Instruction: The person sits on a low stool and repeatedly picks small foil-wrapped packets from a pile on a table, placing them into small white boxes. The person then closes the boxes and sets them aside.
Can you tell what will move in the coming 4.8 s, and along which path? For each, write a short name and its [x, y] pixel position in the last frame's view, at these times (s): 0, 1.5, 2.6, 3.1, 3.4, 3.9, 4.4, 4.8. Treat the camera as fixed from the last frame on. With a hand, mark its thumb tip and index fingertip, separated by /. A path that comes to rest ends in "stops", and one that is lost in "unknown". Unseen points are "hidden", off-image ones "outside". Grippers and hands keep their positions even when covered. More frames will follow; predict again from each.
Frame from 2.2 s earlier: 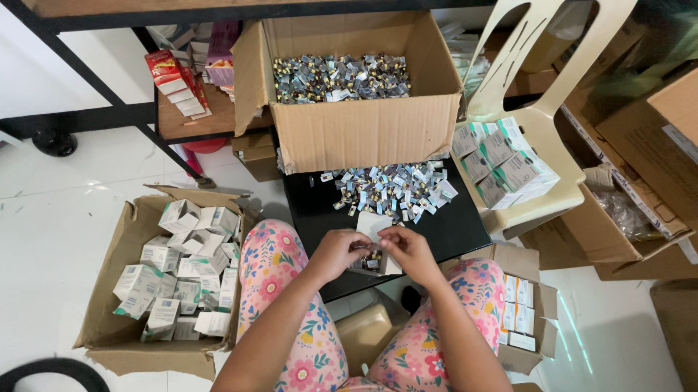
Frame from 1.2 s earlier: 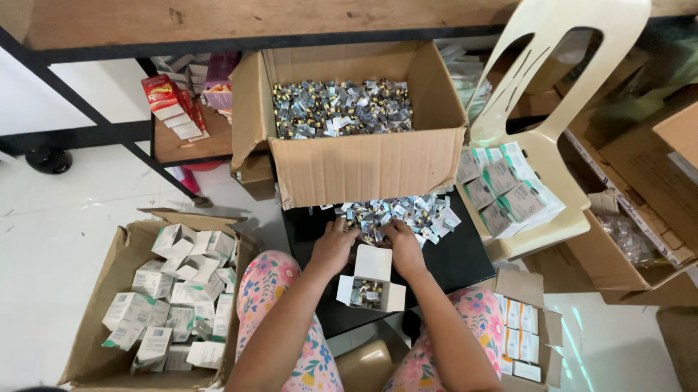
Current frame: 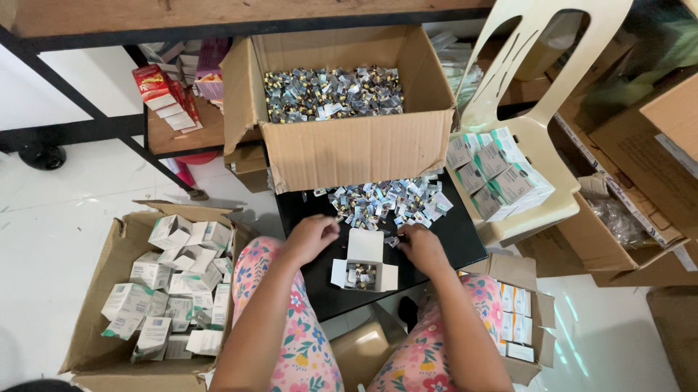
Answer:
left hand: [338, 235]/[337, 230] [349, 224]/[352, 219] [358, 254]/[362, 239] [357, 254]/[358, 243] [365, 259]/[359, 247] [347, 236]/[345, 231] [347, 217]/[348, 212] [344, 205]/[342, 200]
right hand: [400, 245]/[401, 232] [378, 226]/[375, 221] [381, 273]/[380, 271] [382, 265]/[380, 264] [375, 265]/[374, 255] [401, 234]/[402, 229] [377, 214]/[375, 206] [388, 223]/[388, 214]

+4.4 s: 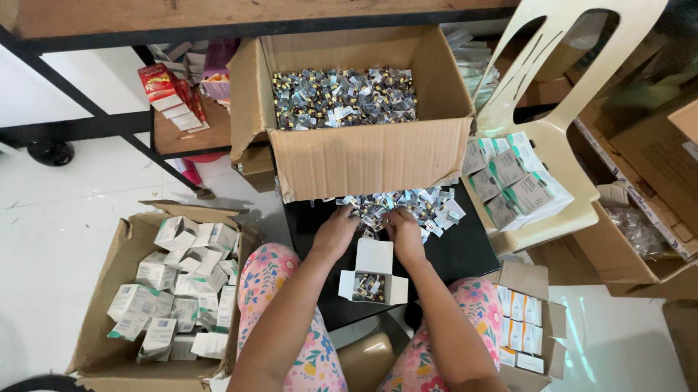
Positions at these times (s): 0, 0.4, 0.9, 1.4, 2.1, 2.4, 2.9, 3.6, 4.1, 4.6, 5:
small foil packet: hidden [351, 216] [361, 248] [370, 261] [362, 265] hidden hidden hidden hidden hidden hidden
small foil packet: hidden [394, 228] [392, 274] hidden hidden hidden hidden hidden hidden hidden hidden
small foil packet: hidden hidden hidden hidden hidden hidden hidden hidden [330, 207] [349, 235] [354, 243]
small foil packet: hidden hidden hidden hidden hidden hidden hidden hidden [401, 226] [399, 273] [373, 282]
left hand: [354, 225]/[356, 220] [352, 213]/[350, 208] [359, 254]/[359, 251] [367, 267]/[366, 262] [362, 264]/[362, 259] [348, 241]/[346, 238] [351, 227]/[349, 222] [345, 217]/[345, 214] [335, 206]/[335, 203] [342, 234]/[343, 230] [350, 244]/[351, 239]
right hand: [386, 223]/[384, 215] [398, 234]/[397, 225] [386, 281]/[385, 271] [378, 283]/[385, 256] [369, 258]/[367, 252] [379, 283]/[381, 270] [383, 276]/[386, 261] [380, 210]/[379, 207] [400, 226]/[399, 221] [391, 274]/[393, 266] [376, 288]/[382, 270]

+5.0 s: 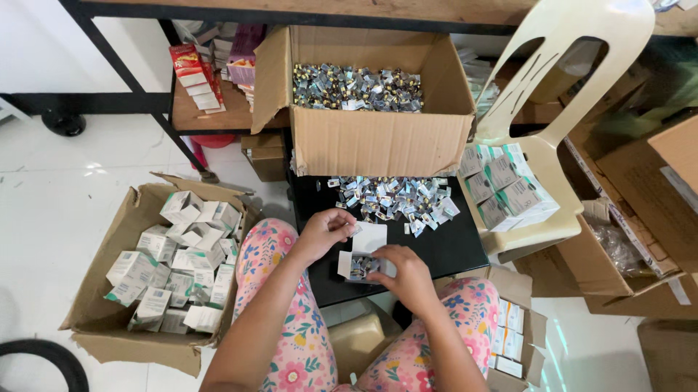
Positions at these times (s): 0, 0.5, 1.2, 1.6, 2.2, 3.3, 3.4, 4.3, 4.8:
small foil packet: hidden hidden hidden hidden [350, 203] [360, 222] [363, 235] hidden hidden
small foil packet: hidden hidden hidden hidden hidden hidden hidden [400, 221] [402, 254]
left hand: [352, 229]/[353, 224] [362, 235]/[362, 230] [353, 215]/[354, 195] [346, 207]/[351, 203] [349, 209]/[352, 197] [359, 227]/[362, 216] [359, 246]/[365, 234] [342, 211]/[342, 212] [358, 249]/[356, 244]
right hand: [375, 268]/[381, 251] [379, 260]/[380, 252] [384, 214]/[384, 195] [378, 209]/[379, 203] [396, 212]/[396, 208] [383, 260]/[383, 252] [399, 241]/[398, 235] [393, 226]/[391, 216] [395, 258]/[395, 246]

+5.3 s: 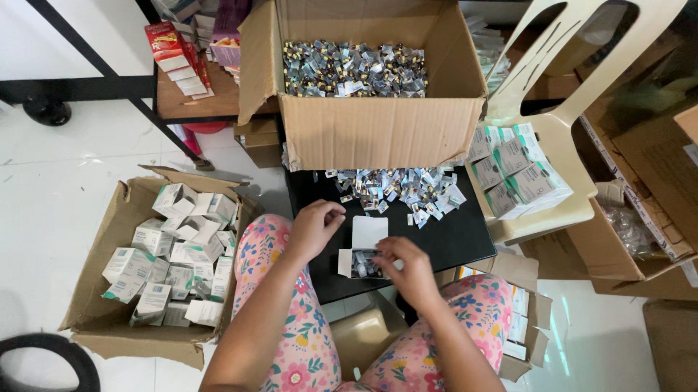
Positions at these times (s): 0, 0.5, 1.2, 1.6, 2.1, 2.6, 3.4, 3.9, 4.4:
small foil packet: hidden hidden [355, 203] [359, 218] [374, 234] [373, 248] hidden hidden hidden
small foil packet: hidden hidden hidden hidden hidden hidden hidden [361, 193] [367, 239]
small foil packet: hidden hidden hidden hidden hidden hidden [379, 213] [390, 233] [372, 245]
left hand: [342, 218]/[341, 212] [351, 222]/[358, 199] [357, 205]/[355, 202] [355, 221]/[357, 218] [368, 243]/[369, 240] [366, 254]/[366, 250] [361, 210]/[363, 205] [361, 197]/[362, 190] [359, 239]/[362, 231]
right hand: [378, 259]/[380, 248] [371, 214]/[371, 197] [391, 214]/[394, 210] [378, 256]/[382, 243] [381, 254]/[382, 239] [378, 257]/[380, 240] [382, 220]/[381, 211] [385, 239]/[385, 230] [370, 253]/[373, 243]

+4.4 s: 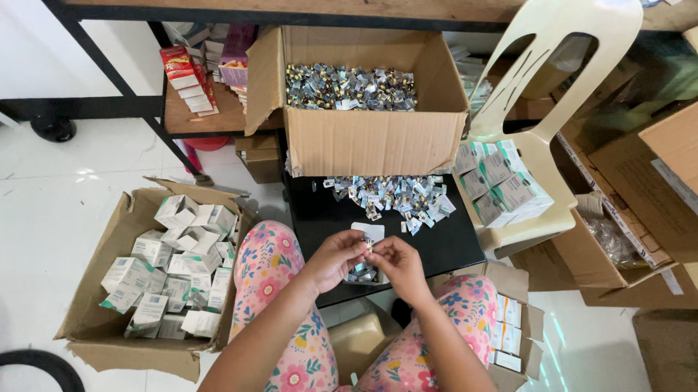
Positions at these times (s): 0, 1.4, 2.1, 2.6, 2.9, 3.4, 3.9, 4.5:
small foil packet: [365, 244] [357, 258] hidden hidden hidden hidden hidden hidden
small foil packet: hidden hidden hidden hidden [387, 202] [383, 252] [382, 265] hidden
small foil packet: hidden hidden hidden hidden [359, 198] [366, 246] hidden hidden
left hand: [358, 244]/[361, 237] [362, 267]/[363, 260] [363, 219]/[366, 197] [353, 204]/[357, 194] [360, 199]/[361, 191] [364, 253]/[371, 242] [353, 252]/[360, 244] [357, 236]/[361, 229]
right hand: [369, 256]/[372, 247] [387, 261]/[387, 258] [380, 219]/[383, 197] [382, 206]/[385, 202] [384, 209]/[387, 208] [385, 260]/[386, 255] [384, 269]/[386, 263] [385, 239]/[388, 236]

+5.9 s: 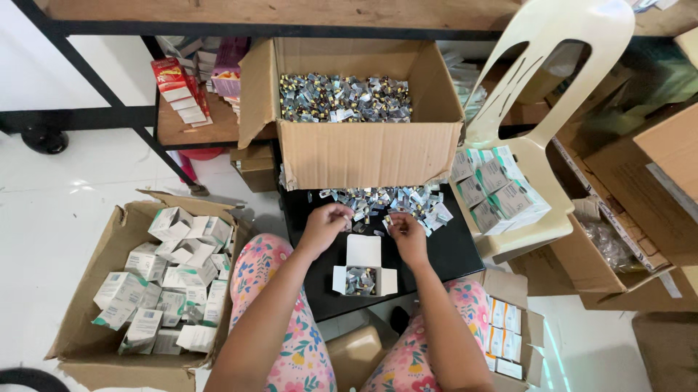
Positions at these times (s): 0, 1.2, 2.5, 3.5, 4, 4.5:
small foil packet: [348, 221] [352, 239] hidden hidden hidden hidden
small foil packet: [387, 222] [362, 285] hidden hidden hidden hidden
left hand: [346, 219]/[351, 213] [358, 240]/[358, 234] [341, 223]/[342, 218] [333, 237]/[334, 230] [339, 245]/[340, 235] [331, 282]/[331, 273]
right hand: [390, 228]/[391, 217] [370, 281]/[369, 270] [397, 210]/[399, 207] [450, 238]/[450, 236] [467, 238]/[469, 236] [422, 324]/[424, 321]

